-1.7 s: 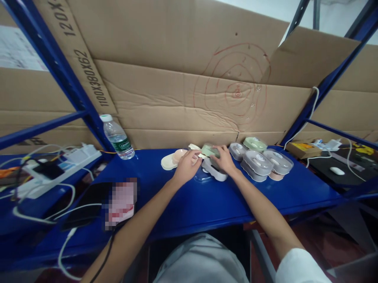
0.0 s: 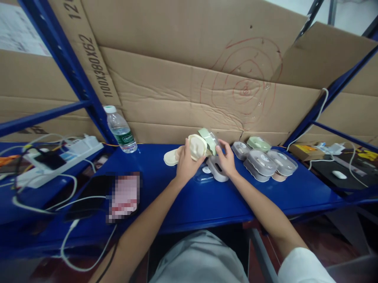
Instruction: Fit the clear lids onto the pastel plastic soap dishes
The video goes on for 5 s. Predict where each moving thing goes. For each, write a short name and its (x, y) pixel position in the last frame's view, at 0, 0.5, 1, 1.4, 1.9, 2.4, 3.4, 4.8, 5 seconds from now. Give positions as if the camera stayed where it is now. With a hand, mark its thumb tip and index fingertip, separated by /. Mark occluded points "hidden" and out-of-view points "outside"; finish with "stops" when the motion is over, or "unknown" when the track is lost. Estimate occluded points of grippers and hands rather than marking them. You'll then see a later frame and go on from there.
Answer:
green slotted soap dish: (207, 139) (201, 143) (194, 144) (176, 141) (173, 143) (175, 144) (171, 144) stops
cream soap dish base: (197, 146) (198, 162) (187, 198) (187, 198) (181, 184) (177, 173) stops
clear plastic lid: (211, 139) (207, 140) (221, 150) stops
small grey slotted soap dish: (240, 149) (240, 149) (240, 149) (240, 149) (240, 149) (240, 149) (233, 151) (229, 152) (228, 150)
clear plastic lid: (205, 174) (205, 174) (205, 174) (205, 174) (205, 174) (207, 169) hidden (213, 152) (213, 152)
left hand: (205, 157)/(188, 138) (202, 151)/(198, 147) (202, 155)/(197, 150) (177, 139)/(176, 144) (170, 143)/(165, 141) (181, 147)/(173, 139) (222, 188)/(224, 175) (217, 180)/(216, 168) (216, 179)/(216, 168)
right hand: (218, 147)/(218, 141) (212, 152)/(212, 144) (219, 148)/(220, 145) (211, 153)/(211, 150) (187, 194)/(182, 191) (213, 167)/(217, 158) (226, 151)/(228, 147) (228, 156)/(229, 145) (229, 152)/(231, 140)

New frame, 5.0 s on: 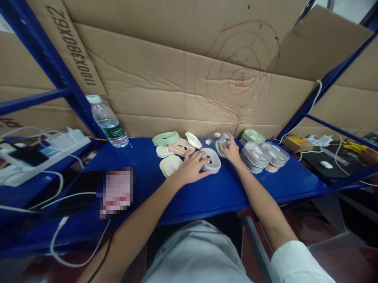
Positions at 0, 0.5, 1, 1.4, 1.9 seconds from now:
large grey slotted soap dish: (210, 160) (209, 159) (208, 151) (208, 150) (204, 148)
small grey slotted soap dish: (223, 143) (210, 139) (209, 137) (212, 139) (208, 136)
left hand: (211, 172)/(211, 161) (209, 170)/(210, 152) (208, 167)/(208, 153) (205, 162)/(206, 154) (201, 158)/(203, 152)
right hand: (224, 144)/(226, 133) (215, 144)/(213, 136) (220, 147)/(216, 140) (220, 150)/(222, 141) (217, 143)/(219, 138)

